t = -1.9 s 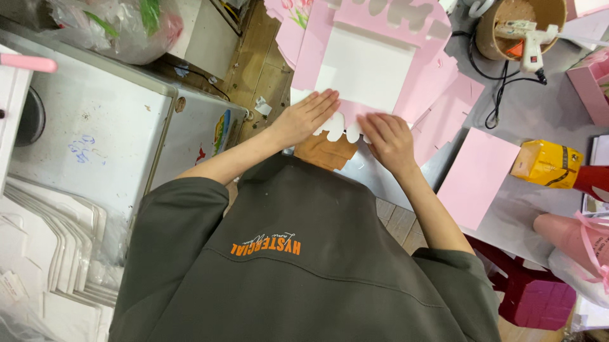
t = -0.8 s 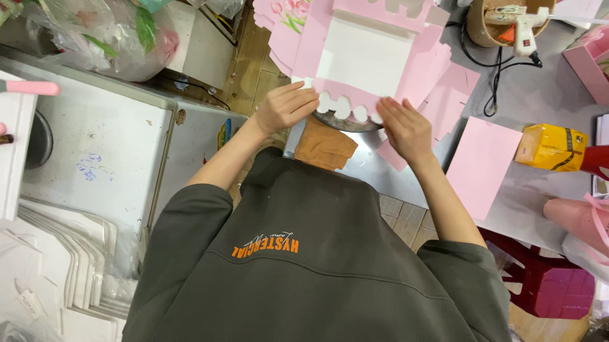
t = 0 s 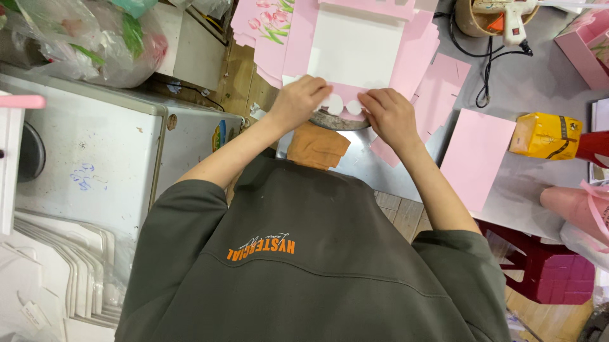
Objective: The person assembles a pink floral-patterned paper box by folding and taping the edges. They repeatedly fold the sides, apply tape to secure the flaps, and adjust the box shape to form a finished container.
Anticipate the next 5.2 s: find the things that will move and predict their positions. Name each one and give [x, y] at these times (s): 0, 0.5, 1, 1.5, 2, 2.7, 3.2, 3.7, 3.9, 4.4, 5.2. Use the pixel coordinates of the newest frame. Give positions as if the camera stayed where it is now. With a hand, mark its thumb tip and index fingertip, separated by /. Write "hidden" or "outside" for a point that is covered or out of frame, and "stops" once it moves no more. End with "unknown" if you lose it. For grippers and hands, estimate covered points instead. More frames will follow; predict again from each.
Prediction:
pink tulip-print paper box: [354, 49] [357, 39] [356, 48] [358, 48] [359, 44] [347, 54] [366, 61] [366, 51] [367, 50] [349, 68] [353, 41]
stack of pink tulip-print box blanks: [411, 55] [411, 55] [411, 55] [411, 55] [411, 55] [376, 118] [364, 128] [357, 117] [357, 117] [413, 76] [339, 110]
left hand: [323, 93]/[330, 87] [337, 67]/[326, 35] [317, 83]/[310, 81] [310, 98]/[319, 90] [321, 87]/[328, 64] [324, 123]/[306, 98] [333, 127]/[334, 105] [335, 89]/[341, 57] [333, 85]/[339, 45] [333, 45]/[336, 31] [320, 90]/[327, 78]
right hand: [366, 108]/[363, 96] [364, 76]/[385, 33] [373, 105]/[382, 88] [378, 115]/[370, 101] [365, 125]/[368, 100] [386, 90]/[385, 59] [397, 128]/[402, 106] [395, 87]/[406, 75] [397, 101]/[402, 75] [333, 102]/[320, 86] [366, 79]/[371, 76]

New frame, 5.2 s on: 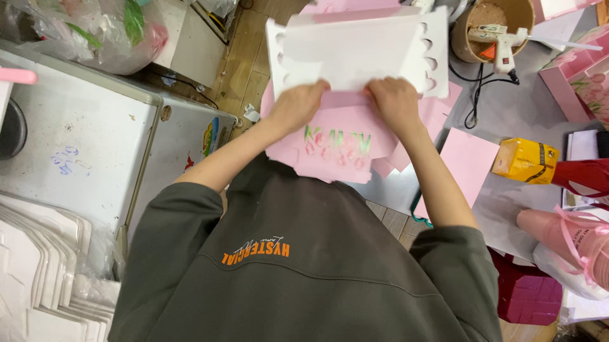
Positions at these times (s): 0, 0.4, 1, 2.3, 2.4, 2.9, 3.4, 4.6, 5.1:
pink tulip-print paper box: [354, 53] [356, 47] [344, 61] [337, 104] [337, 106] [328, 124] stops
left hand: [318, 97]/[326, 86] [328, 69]/[324, 27] [293, 75]/[271, 53] [322, 26]/[317, 22] [322, 50]/[318, 39] [310, 58]/[308, 48] [303, 76]/[307, 60] [311, 63]/[308, 61] [306, 60]/[312, 48]
right hand: [363, 91]/[368, 89] [333, 95]/[348, 43] [334, 110]/[332, 104] [385, 42]/[395, 40] [389, 53]/[393, 57] [385, 88]/[389, 77] [389, 84]/[388, 72] [387, 88]/[393, 72] [370, 98]/[369, 71]

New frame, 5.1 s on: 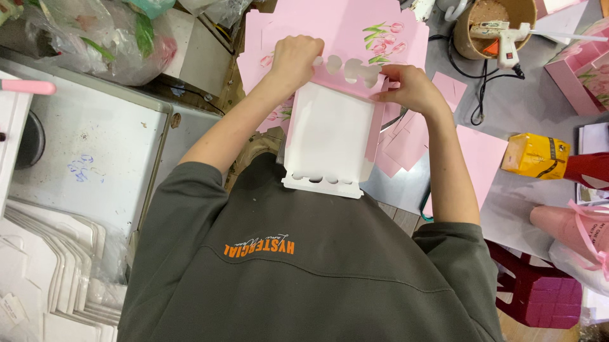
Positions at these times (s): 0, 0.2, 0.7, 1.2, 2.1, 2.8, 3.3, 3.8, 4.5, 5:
pink tulip-print paper box: [331, 128] [332, 127] [338, 126] [335, 122] [338, 127] [338, 119] [345, 98] [345, 99] [371, 62] [356, 62]
left hand: [310, 65]/[316, 53] [327, 74]/[332, 53] [363, 69]/[372, 45] [362, 70]/[408, 64] [382, 65]/[394, 58] [317, 50]/[322, 46] [332, 36]/[332, 7] [285, 129]/[287, 124] [317, 56]/[307, 56] [308, 74]/[297, 50]
right hand: [374, 100]/[373, 73] [376, 102]/[388, 66] [395, 66]/[414, 43] [386, 92]/[396, 76] [385, 93]/[397, 62] [371, 70]/[374, 55] [389, 50]/[403, 32] [358, 168]/[369, 149] [426, 77]/[435, 68] [406, 80]/[423, 70]

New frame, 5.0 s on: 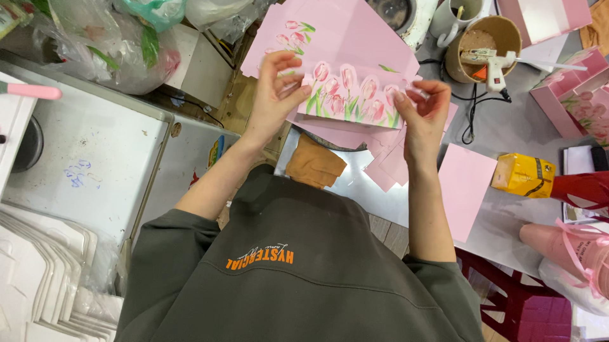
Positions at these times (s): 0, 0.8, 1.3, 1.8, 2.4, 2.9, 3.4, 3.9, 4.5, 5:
pink tulip-print paper box: [354, 81] [358, 80] [338, 90] [342, 82] [341, 87] [332, 98] [329, 103] [324, 104] [342, 169] [341, 169]
left hand: [308, 90]/[298, 67] [318, 137]/[319, 125] [363, 130]/[359, 97] [406, 86]/[410, 88] [400, 78]/[386, 65] [363, 128]/[367, 117] [362, 149]/[367, 101] [357, 131]/[350, 72] [326, 124]/[324, 120] [318, 125]/[320, 120]
right hand: [401, 99]/[417, 90] [384, 142]/[394, 122] [381, 124]/[384, 98] [397, 100]/[413, 67] [412, 110]/[404, 86] [383, 113]/[389, 92] [383, 125]/[385, 99] [356, 138]/[370, 100] [379, 143]/[378, 133] [379, 144]/[379, 135]

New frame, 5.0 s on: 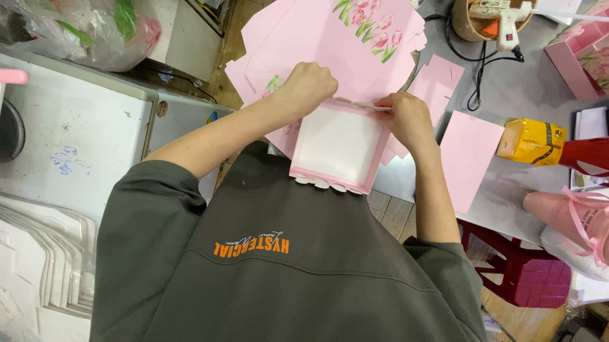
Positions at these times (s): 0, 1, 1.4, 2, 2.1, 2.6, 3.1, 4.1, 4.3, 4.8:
pink tulip-print paper box: [339, 143] [330, 137] [339, 144] [327, 139] [326, 137] [467, 24] outside outside outside hidden
pink tulip-print paper box blank: [325, 55] [325, 55] [325, 55] [325, 55] [325, 55] [325, 55] [322, 62] [481, 28] [332, 46] [333, 75]
left hand: [313, 96]/[315, 91] [305, 81]/[312, 80] [312, 86]/[325, 85] [287, 59]/[302, 66] [287, 59]/[303, 65] [302, 73]/[304, 48] [346, 138]/[347, 103] [363, 125]/[372, 105] [328, 149]/[336, 137] [318, 120]/[313, 107]
right hand: [379, 114]/[378, 104] [377, 104]/[379, 100] [418, 101]/[392, 108] [389, 113]/[379, 107] [386, 115]/[379, 106] [512, 57]/[523, 32] [529, 14]/outside [385, 107]/[399, 83] [365, 107]/[358, 82] [342, 120]/[349, 107]

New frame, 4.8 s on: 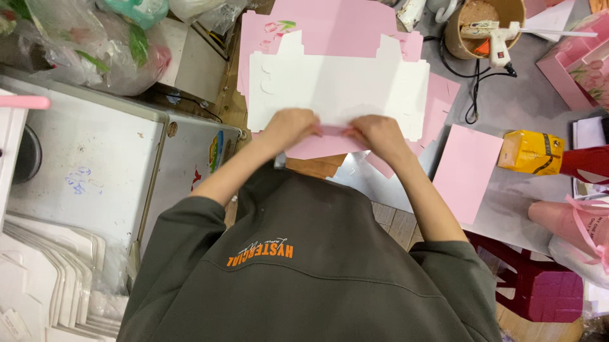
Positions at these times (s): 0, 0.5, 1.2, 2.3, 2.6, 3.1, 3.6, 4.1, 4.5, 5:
pink tulip-print paper box blank: [335, 93] [326, 69] [340, 59] [360, 53] [336, 61] [369, 76] [359, 79] [350, 82] [349, 80] [354, 67]
stack of pink tulip-print box blanks: [333, 33] [312, 120] [414, 56] [415, 90] stops
left hand: [321, 136]/[316, 124] [308, 55]/[292, 7] [370, 118]/[348, 68] [324, 50]/[282, 16] [287, 54]/[269, 43] [285, 108]/[301, 98] [279, 141]/[320, 108] [296, 148]/[308, 128] [297, 141]/[308, 129] [318, 107]/[309, 71]
right hand: [345, 136]/[350, 123] [316, 101]/[325, 66] [370, 83]/[360, 51] [346, 89]/[359, 79] [341, 116]/[339, 108] [393, 127]/[374, 105] [368, 160]/[377, 122] [374, 157]/[369, 141] [377, 156]/[372, 141] [377, 116]/[392, 104]

